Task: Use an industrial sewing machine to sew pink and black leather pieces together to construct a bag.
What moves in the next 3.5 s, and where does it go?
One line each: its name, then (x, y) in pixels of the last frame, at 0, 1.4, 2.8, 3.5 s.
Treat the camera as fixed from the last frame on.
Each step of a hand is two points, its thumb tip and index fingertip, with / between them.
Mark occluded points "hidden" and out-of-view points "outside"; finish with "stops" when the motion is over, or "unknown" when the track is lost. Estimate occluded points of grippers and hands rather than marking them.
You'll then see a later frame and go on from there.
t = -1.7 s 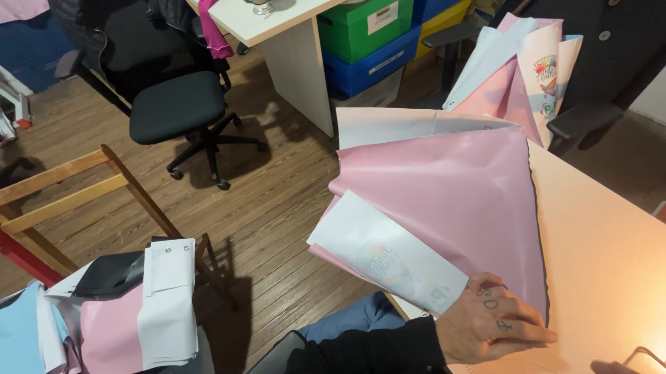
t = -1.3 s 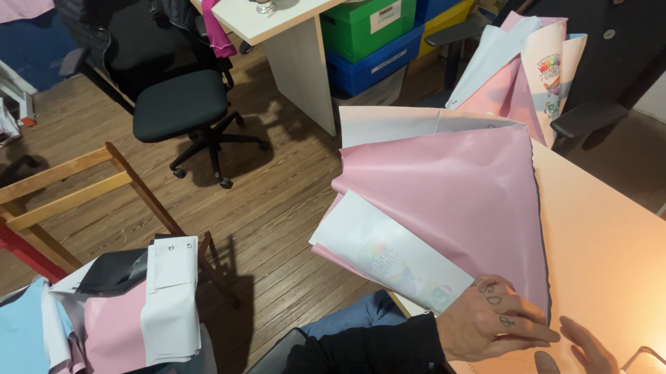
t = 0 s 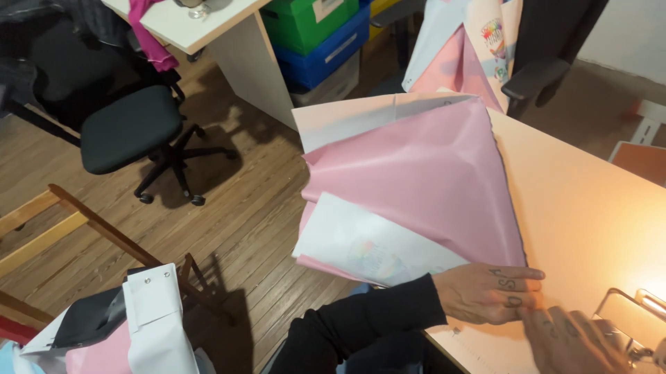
pink, white and black leather bag panels: (411, 187) (439, 188) (472, 278) (464, 301)
left hand: (521, 319)/(534, 313) (483, 114)/(492, 102) (377, 159)/(368, 161) (377, 168)/(377, 160)
right hand: (562, 325)/(564, 317) (539, 265)/(552, 261) (611, 228)/(614, 230) (612, 225)/(614, 225)

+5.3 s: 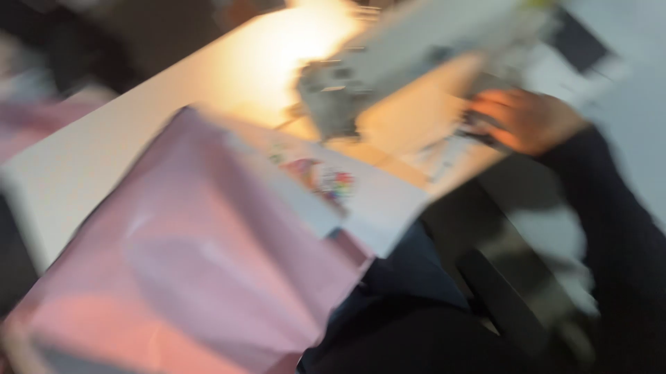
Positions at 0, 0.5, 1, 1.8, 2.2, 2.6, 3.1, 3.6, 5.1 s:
pink, white and black leather bag panels: (198, 255) (198, 255) (198, 255) (198, 255) (198, 255) (258, 256) (192, 373) outside outside
black-handled scissors: (463, 133) (343, 167) (164, 219) hidden hidden (495, 138) hidden hidden hidden

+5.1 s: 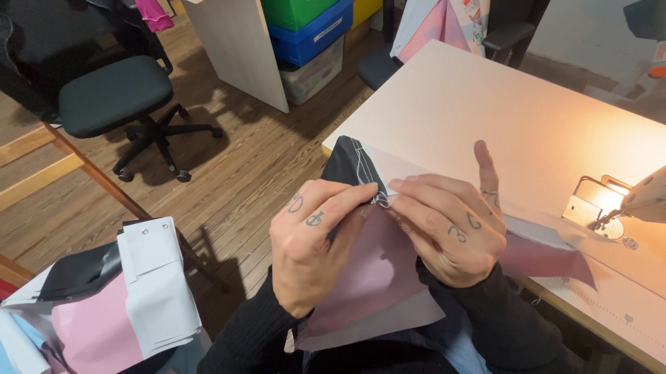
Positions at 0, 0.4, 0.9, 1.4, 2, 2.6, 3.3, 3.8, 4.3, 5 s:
pink, white and black leather bag panels: (375, 265) (374, 261) (374, 255) (373, 260) (377, 245) (386, 250) (384, 248) (385, 243) (324, 124) (447, 220)
left hand: (367, 206)/(371, 186) (369, 194)/(374, 170) (377, 175)/(378, 158) (381, 179)/(379, 163) (371, 163)/(367, 152) (375, 156)/(378, 142) (379, 156)/(377, 140) (365, 131)/(369, 124) (578, 52)/(572, 55) (634, 239)/(638, 235)
right hand: (393, 202)/(396, 194) (397, 187)/(410, 182) (398, 174)/(401, 159) (399, 177)/(399, 164) (394, 157)/(399, 143) (398, 156)/(400, 145) (409, 158)/(418, 155) (435, 165)/(442, 159) (508, 83)/(521, 64) (623, 279)/(607, 278)

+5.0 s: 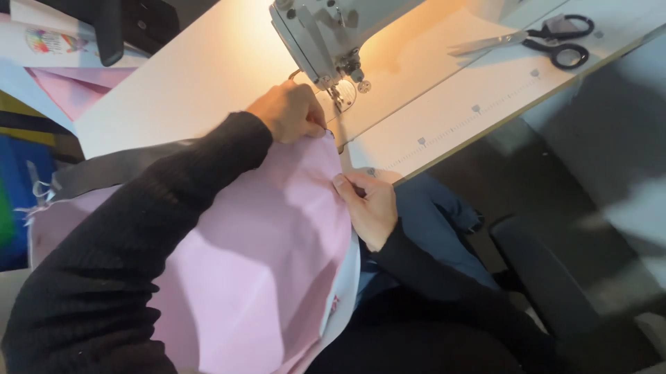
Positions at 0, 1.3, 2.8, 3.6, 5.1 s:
pink, white and black leather bag panels: (245, 249) (225, 210) (243, 193) (227, 163) (213, 155)
left hand: (321, 134)/(323, 125) (330, 118)/(325, 125) (330, 89)/(323, 85) (337, 163)/(340, 134) (330, 131)/(341, 102)
right hand: (339, 181)/(337, 185) (347, 163)/(345, 125) (339, 141)/(348, 102) (347, 148)/(360, 140) (333, 168)/(329, 163)

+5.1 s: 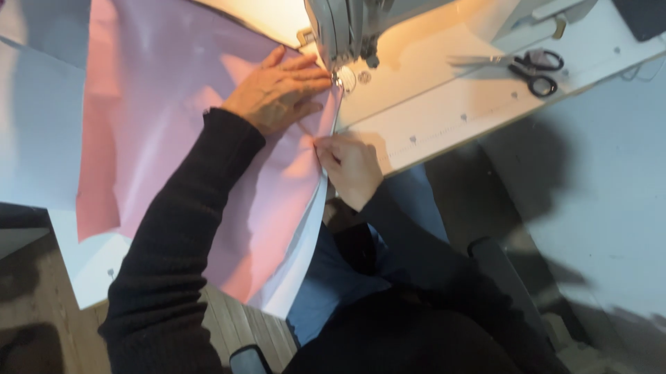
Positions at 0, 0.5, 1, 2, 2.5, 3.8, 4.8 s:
pink, white and black leather bag panels: (193, 135) (198, 133) (201, 140) (210, 159) (213, 169) (244, 224) (216, 217)
left hand: (317, 112)/(330, 81) (319, 109)/(328, 78) (318, 106)/(325, 82) (325, 103)/(332, 74) (318, 103)/(322, 75) (372, 326)/(380, 296) (365, 320)/(367, 292)
right hand: (321, 151)/(317, 145) (322, 149)/(317, 145) (330, 146)/(324, 141) (341, 148)/(333, 139) (343, 133)/(336, 127) (367, 271)/(354, 266) (324, 179)/(306, 180)

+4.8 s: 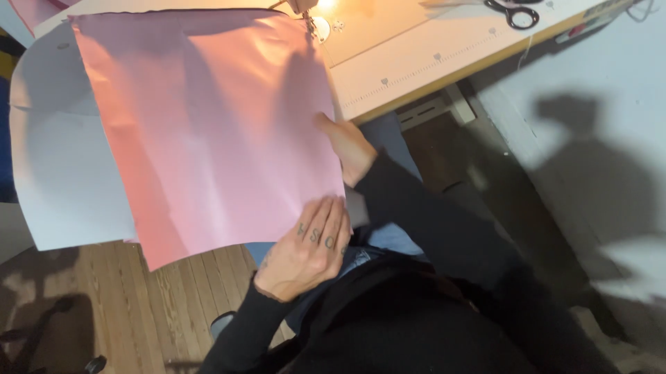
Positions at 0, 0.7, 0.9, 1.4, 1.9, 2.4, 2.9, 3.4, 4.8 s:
pink, white and black leather bag panels: (213, 130) (238, 132) (239, 134) (235, 130) (237, 133) (233, 133) (249, 130) (250, 139) (263, 129)
left hand: (336, 233)/(339, 207) (350, 209)/(357, 196) (337, 202)/(342, 190) (341, 211)/(347, 192) (335, 208)/(337, 186) (338, 205)/(338, 187) (336, 207)/(336, 189) (337, 213)/(336, 184) (293, 49)/(298, 45)
right hand: (316, 119)/(301, 123) (347, 135)/(330, 157) (344, 148)/(352, 162) (349, 176)/(348, 184) (349, 170)/(358, 163) (347, 177)/(345, 188) (354, 104)/(334, 89) (357, 107)/(337, 93) (358, 109)/(330, 89)

